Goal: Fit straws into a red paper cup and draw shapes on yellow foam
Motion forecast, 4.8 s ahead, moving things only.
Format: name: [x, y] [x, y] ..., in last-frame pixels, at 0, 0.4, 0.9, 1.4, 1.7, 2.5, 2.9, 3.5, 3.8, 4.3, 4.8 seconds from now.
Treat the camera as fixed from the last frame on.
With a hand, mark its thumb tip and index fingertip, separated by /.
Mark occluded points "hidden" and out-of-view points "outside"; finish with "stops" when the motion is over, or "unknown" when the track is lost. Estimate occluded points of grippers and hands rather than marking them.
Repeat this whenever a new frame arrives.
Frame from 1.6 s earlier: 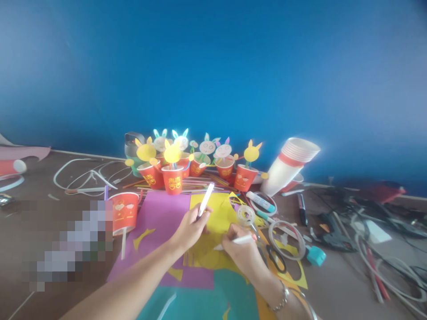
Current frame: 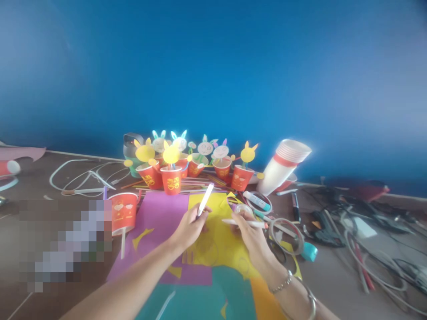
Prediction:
white marker with orange end: [246, 223] [257, 252] [258, 253] [259, 238] [256, 248] stops
white marker: [206, 200] [213, 208] [219, 216] [221, 219] stops
left hand: [209, 212]/[210, 213] [214, 219]/[217, 219] [219, 227]/[222, 225] unknown
right hand: [233, 213]/[239, 224] [236, 240]/[244, 252] [238, 240]/[246, 253] [243, 230]/[248, 238] [237, 239]/[248, 248] [237, 240]/[247, 250] [236, 240]/[245, 250] [235, 242]/[242, 250] [239, 243]/[246, 250] stops

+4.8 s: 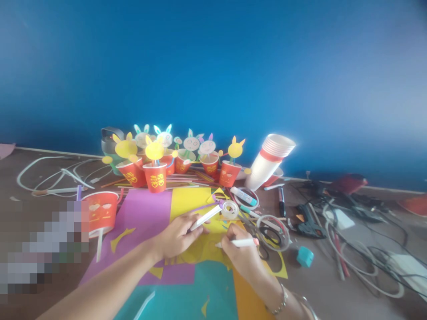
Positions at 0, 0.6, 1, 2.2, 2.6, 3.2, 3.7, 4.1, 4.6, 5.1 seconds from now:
yellow foam sheet: [199, 231] [199, 231] [199, 231] [199, 231] [199, 231] [199, 231] [199, 231] [199, 231] [197, 226] [195, 223]

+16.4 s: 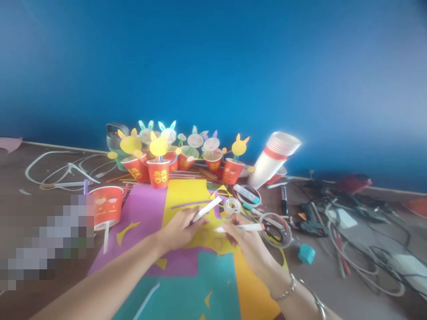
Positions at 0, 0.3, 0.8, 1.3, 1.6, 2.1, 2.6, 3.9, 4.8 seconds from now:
white marker with orange end: [241, 228] [231, 229] [229, 230] [229, 231] [230, 232] [230, 232] [229, 232] [242, 220] [228, 234]
white marker: [207, 209] [207, 209] [207, 208] [207, 209] [206, 209] [206, 208] [206, 208] [192, 191] [194, 193]
left hand: [207, 217]/[208, 219] [206, 217]/[210, 216] [205, 217]/[210, 216] [205, 217]/[210, 217] [206, 216]/[210, 216] [206, 216]/[210, 215] [206, 217]/[210, 215] [196, 204]/[200, 202] [201, 206]/[201, 210]
right hand: [224, 222]/[233, 231] [215, 224]/[224, 231] [213, 226]/[221, 233] [216, 226]/[222, 233] [217, 227]/[222, 233] [216, 228]/[222, 234] [214, 228]/[221, 234] [226, 209]/[234, 223] [209, 225]/[219, 234]

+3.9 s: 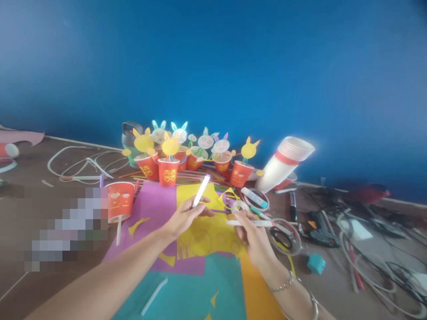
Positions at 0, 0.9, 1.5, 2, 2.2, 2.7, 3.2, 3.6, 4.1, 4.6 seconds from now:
white marker with orange end: [251, 223] [237, 236] [228, 243] stops
right hand: [235, 211]/[242, 226] [218, 225]/[227, 235] [210, 236]/[217, 244] [213, 240]/[221, 246] [211, 240]/[220, 246] [211, 241]/[219, 246] [212, 241]/[220, 246] [212, 242]/[220, 246] [215, 238]/[223, 245] [211, 242]/[220, 247]

